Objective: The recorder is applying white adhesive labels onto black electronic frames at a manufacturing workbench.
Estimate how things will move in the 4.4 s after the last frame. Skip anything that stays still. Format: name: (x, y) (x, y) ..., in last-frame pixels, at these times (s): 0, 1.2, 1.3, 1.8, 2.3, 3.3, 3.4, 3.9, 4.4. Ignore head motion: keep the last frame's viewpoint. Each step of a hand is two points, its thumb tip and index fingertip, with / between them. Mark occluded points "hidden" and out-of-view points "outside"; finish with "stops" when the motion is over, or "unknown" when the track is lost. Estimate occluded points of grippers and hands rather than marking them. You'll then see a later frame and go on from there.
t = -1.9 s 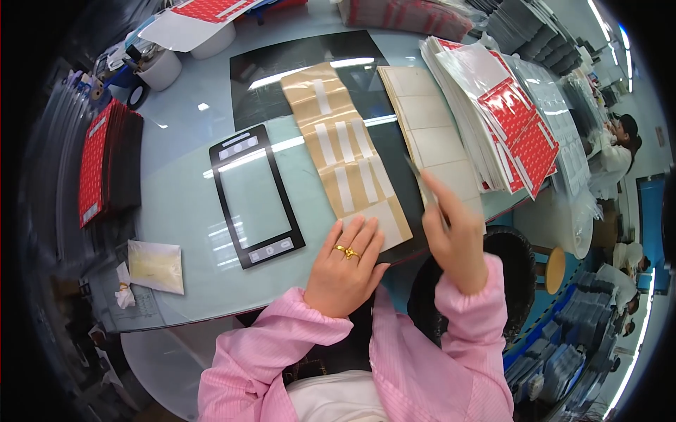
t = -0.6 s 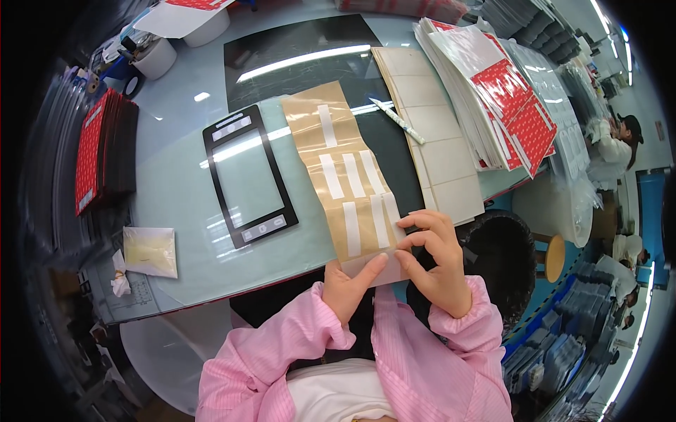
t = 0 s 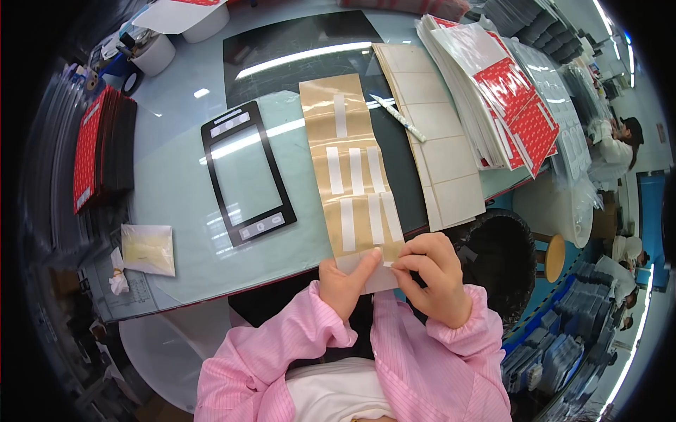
brown backing sheet with white strips: (351, 177) (362, 185) (363, 185) (363, 186) (353, 174) (350, 172) (350, 170) (349, 160) (347, 154)
white adhesive strip: (401, 270) (330, 132) (329, 132) (333, 130) (319, 117) (316, 114) (316, 114) (316, 106) (315, 99)
white adhesive strip: hidden hidden hidden hidden (381, 262) (376, 259) (374, 259) (379, 247) (376, 241)
left hand: (376, 250)/(377, 247) (378, 262)/(377, 259) (379, 262)/(378, 259) (379, 263)/(378, 257) (362, 235)/(377, 238) (336, 227)/(367, 227) (347, 229)/(368, 227) (359, 221)/(368, 215) (355, 210)/(363, 206)
right hand: (400, 268)/(403, 264) (336, 114)/(339, 109) (335, 119)/(338, 109) (353, 101)/(356, 73) (404, 244)/(403, 229) (411, 236)/(412, 222) (404, 244)/(407, 227) (396, 239)/(408, 208) (392, 225)/(391, 209)

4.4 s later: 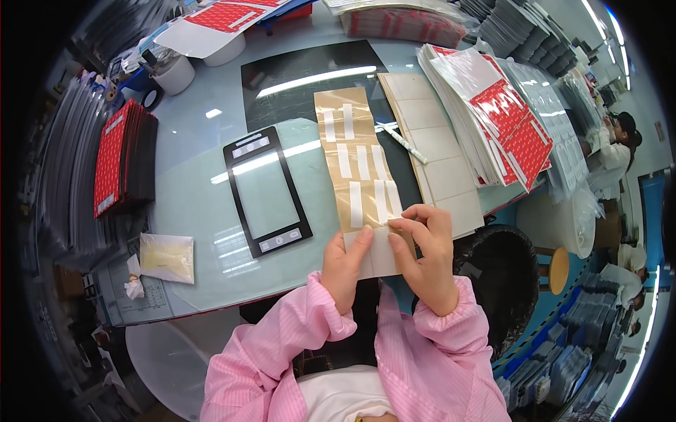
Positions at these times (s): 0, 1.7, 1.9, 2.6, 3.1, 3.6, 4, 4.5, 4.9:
white adhesive strip: (330, 126) (326, 118) (330, 119) (310, 124) (341, 123) stops
white adhesive strip: (383, 252) (375, 239) (384, 241) (382, 244) (388, 251) (389, 254) (409, 277) (400, 245) (395, 244)
left hand: (365, 225)/(372, 222) (352, 218)/(361, 215) (359, 220)/(368, 216) (366, 224)/(374, 222) (375, 225)/(378, 222) (378, 224)/(380, 222) (376, 225)/(378, 220) (373, 225)/(372, 215) (366, 230)/(360, 212)
right hand: (397, 238)/(396, 223) (420, 236)/(426, 220) (433, 235)/(438, 218) (391, 229)/(397, 219) (397, 235)/(400, 230) (395, 260)/(397, 257) (419, 278)/(425, 275) (405, 232)/(409, 221) (408, 216)/(421, 188)

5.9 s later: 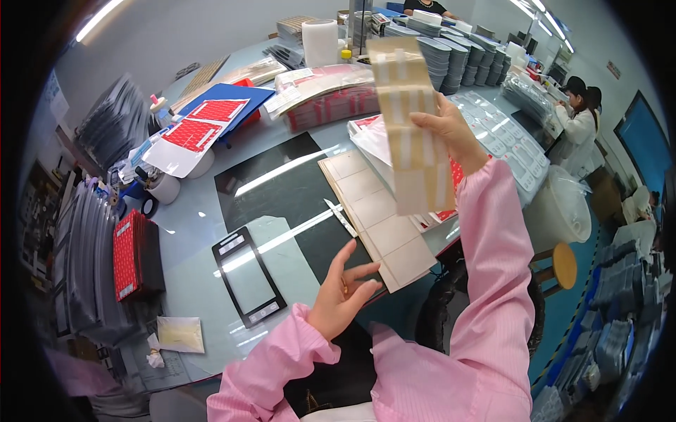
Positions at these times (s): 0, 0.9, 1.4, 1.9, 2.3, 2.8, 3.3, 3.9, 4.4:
brown backing sheet with white strips: (410, 124) (427, 159) stops
long off-white label sheet: (375, 216) (375, 216) (372, 219) (372, 223) (361, 261) (316, 261) (314, 263) (307, 261) (313, 262)
left hand: (370, 284)/(352, 242) (356, 327)/(357, 304) (364, 327)/(369, 312) (365, 309)/(371, 294) (363, 306)/(361, 284) (324, 310)/(323, 292) (329, 304)/(332, 292) (344, 314)/(348, 304) (338, 313)/(343, 297)
right hand: (411, 117)/(412, 96) (439, 253)/(448, 262) (426, 260)/(432, 268) (442, 265)/(442, 273) (408, 312)/(399, 296) (342, 252)/(347, 212) (365, 310)/(364, 276) (363, 303)/(360, 289) (372, 280)/(365, 268)

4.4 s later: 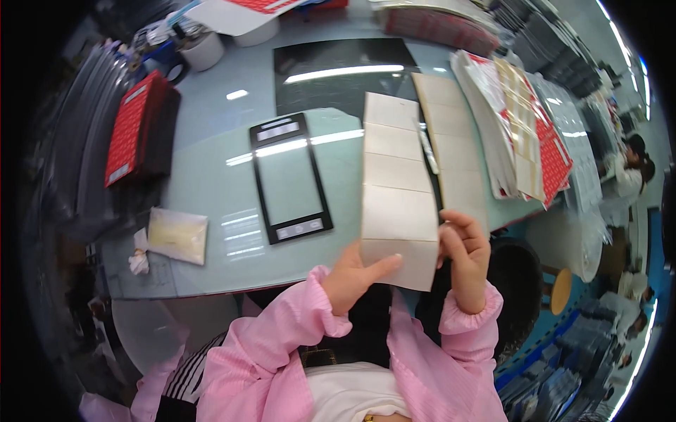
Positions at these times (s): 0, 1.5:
long off-white label sheet: (397, 187) (255, 187)
left hand: (394, 256)/(398, 236) (271, 254)/(279, 231)
right hand: (441, 230)/(436, 213) (302, 242)/(299, 218)

